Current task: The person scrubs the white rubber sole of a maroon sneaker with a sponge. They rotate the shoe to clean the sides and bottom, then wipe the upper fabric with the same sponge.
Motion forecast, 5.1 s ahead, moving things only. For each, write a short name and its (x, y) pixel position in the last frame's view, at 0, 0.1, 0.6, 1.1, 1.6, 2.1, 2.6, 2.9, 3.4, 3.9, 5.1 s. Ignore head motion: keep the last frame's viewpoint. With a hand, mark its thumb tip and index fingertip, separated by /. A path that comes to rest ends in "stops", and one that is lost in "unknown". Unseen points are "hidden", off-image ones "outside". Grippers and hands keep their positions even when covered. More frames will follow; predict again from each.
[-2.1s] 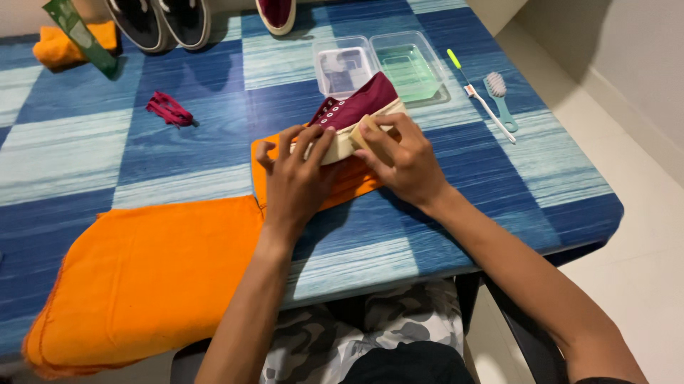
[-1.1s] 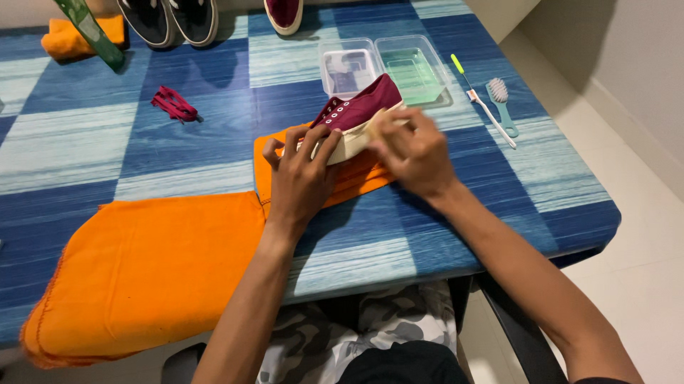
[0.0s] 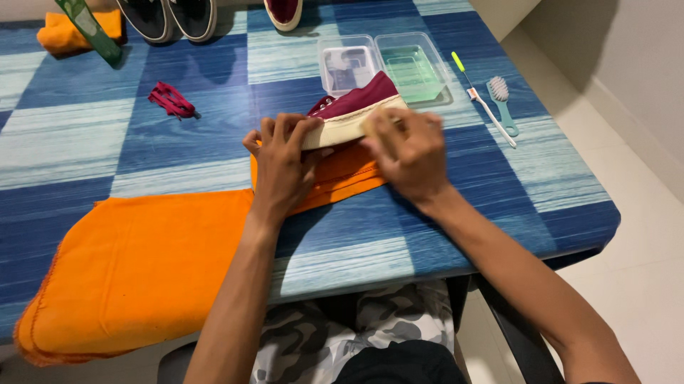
maroon sneaker with white sole: (338, 118) (338, 118) (341, 122) (342, 124) (342, 124) (341, 124) (323, 128) stops
wooden block scrub brush: (381, 129) (360, 137) (363, 135) (379, 132) (420, 123) (421, 122) (404, 121) (368, 132) (385, 123) (365, 121) (358, 135)
left hand: (328, 149)/(320, 123) (327, 151)/(319, 123) (331, 155)/(326, 129) (331, 158)/(333, 132) (334, 161)/(332, 133) (307, 161)/(333, 133) (323, 168)/(321, 125) (333, 140)/(338, 120) (339, 146)/(324, 121) (333, 141)/(323, 122) (334, 140)/(323, 126)
right hand: (361, 134)/(371, 115) (344, 150)/(350, 128) (348, 150)/(353, 128) (363, 137)/(369, 122) (412, 104)/(419, 99) (415, 97)/(416, 91) (390, 113)/(398, 100) (350, 142)/(352, 121) (369, 123)/(378, 101) (350, 129)/(351, 105) (338, 153)/(337, 133)

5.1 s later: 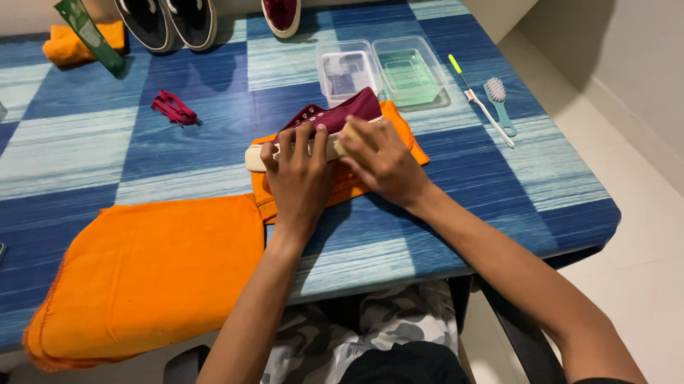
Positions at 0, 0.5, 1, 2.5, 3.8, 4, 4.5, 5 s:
wooden block scrub brush: (357, 140) (386, 126) (385, 125) (352, 143) (349, 142) (358, 132) (350, 142) (368, 135)
left hand: (333, 144)/(322, 131) (338, 148)/(322, 130) (337, 147)/(320, 132) (325, 142)/(317, 126) (324, 142)/(316, 121) (321, 140)/(314, 118) stops
right hand: (338, 157)/(336, 138) (369, 128)/(370, 117) (373, 125)/(379, 106) (337, 157)/(336, 139) (335, 159)/(330, 146) (342, 148)/(341, 132) (334, 158)/(327, 147) (336, 162)/(332, 156)

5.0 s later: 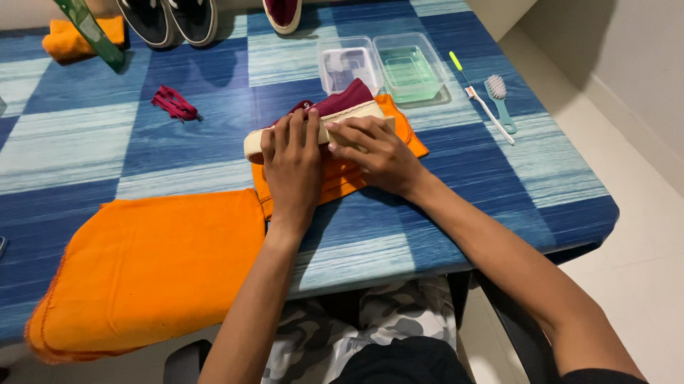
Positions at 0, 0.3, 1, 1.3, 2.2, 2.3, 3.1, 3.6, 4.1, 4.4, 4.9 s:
wooden block scrub brush: (369, 130) (393, 116) (370, 123) (393, 111) (381, 122) (392, 117) (375, 123) (389, 118) (397, 106) (371, 120) (392, 113)
right hand: (336, 158)/(333, 151) (359, 143)/(359, 136) (336, 167)/(336, 151) (359, 151)/(364, 136) (349, 160)/(347, 134) (361, 149)/(361, 126) (340, 160)/(336, 144) (358, 139)/(355, 139) (378, 127)/(365, 117) (340, 154)/(330, 143) (392, 121)/(378, 101)

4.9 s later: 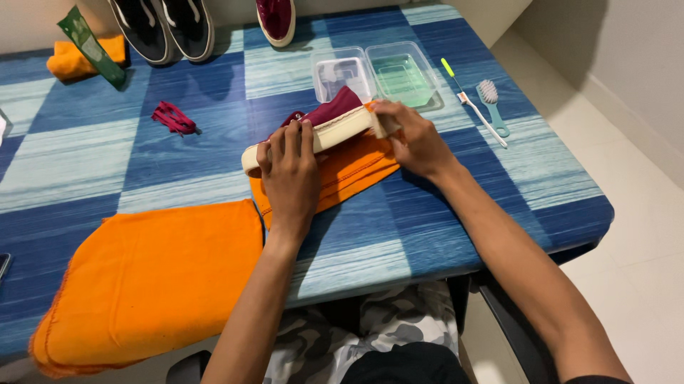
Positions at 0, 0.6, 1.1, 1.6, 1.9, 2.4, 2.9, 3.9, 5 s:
maroon sneaker with white sole: (308, 131) (309, 133) (310, 134) (311, 135) (314, 137) (307, 134) (311, 140) (285, 152) (287, 156)
wooden block scrub brush: (384, 122) (381, 124) (381, 119) (359, 122) (387, 123) (361, 145) (386, 133) (349, 150) (349, 155)
left hand: (326, 149)/(305, 123) (317, 146)/(310, 128) (307, 149)/(312, 131) (309, 150)/(313, 128) (308, 151)/(313, 131) (296, 152)/(310, 128) (328, 152)/(337, 126) (309, 153)/(316, 113) (320, 159)/(331, 123)
right hand: (385, 129)/(369, 111) (369, 120)/(371, 109) (367, 117)/(371, 106) (343, 137)/(346, 119) (377, 110)/(383, 98) (343, 152)/(350, 127) (383, 112)/(387, 103) (337, 168)/(339, 144) (332, 171)/(334, 151)

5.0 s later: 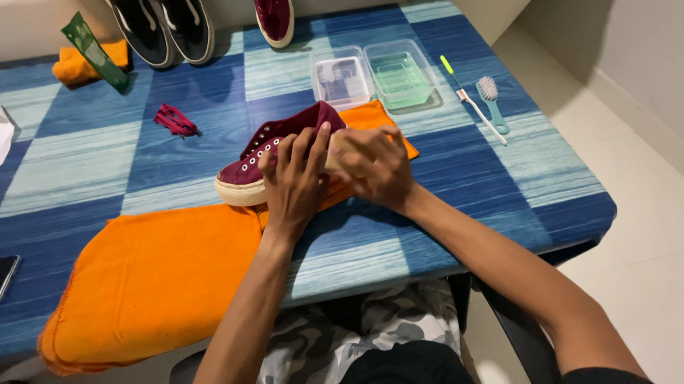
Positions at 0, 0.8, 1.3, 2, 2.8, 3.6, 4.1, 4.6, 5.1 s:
maroon sneaker with white sole: (285, 156) (285, 148) (283, 152) (284, 153) (283, 154) (284, 155) (284, 154) (344, 166) (335, 165)
wooden block scrub brush: (346, 155) (345, 154) (332, 171) (358, 140) (350, 139) (347, 154) (346, 143) (375, 138) (369, 143)
left hand: (318, 159)/(328, 123) (317, 160)/(331, 128) (328, 155)/(325, 129) (318, 154)/(321, 131) (316, 154)/(312, 130) (321, 156)/(316, 133) (321, 160)/(315, 135) (354, 202)/(367, 194) (352, 178)/(344, 158)
right hand: (330, 170)/(332, 151) (337, 174)/(335, 149) (327, 189)/(323, 168) (346, 151)/(350, 128) (345, 157)/(345, 129) (343, 175)/(339, 152) (342, 158)/(342, 132) (378, 120)/(376, 109) (367, 164)/(368, 133)

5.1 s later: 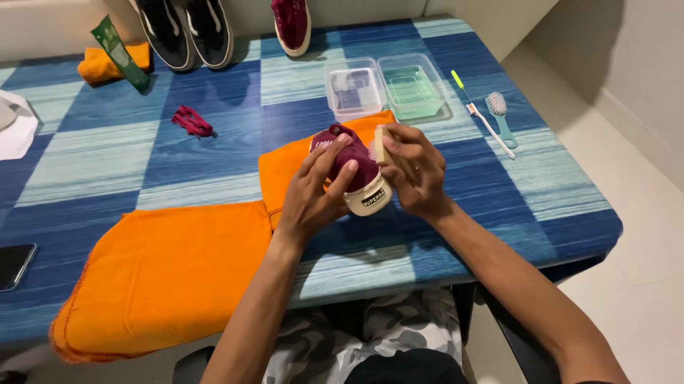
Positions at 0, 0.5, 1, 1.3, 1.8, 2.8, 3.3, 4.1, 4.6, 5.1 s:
maroon sneaker with white sole: (349, 169) (338, 156) (335, 153) (330, 154) (330, 156) (332, 151) (332, 152) (326, 150) stops
wooden block scrub brush: (384, 148) (376, 156) (374, 150) (363, 167) (357, 183) (368, 151) (371, 145) (359, 178) (369, 165) (368, 150)
left hand: (364, 182)/(359, 162) (358, 174)/(346, 143) (349, 172)/(336, 140) (348, 173)/(332, 140) (352, 173)/(340, 143) (351, 167)/(340, 138) (345, 169)/(332, 139) (341, 169)/(320, 137) (340, 169)/(318, 139) (345, 169)/(314, 137)
right hand: (380, 168)/(382, 139) (379, 179)/(372, 148) (372, 176)/(369, 143) (362, 195)/(359, 165) (352, 199)/(350, 182) (367, 173)/(367, 144) (369, 167)/(369, 136) (356, 204)/(357, 178) (373, 194)/(372, 165) (375, 177)/(372, 148)

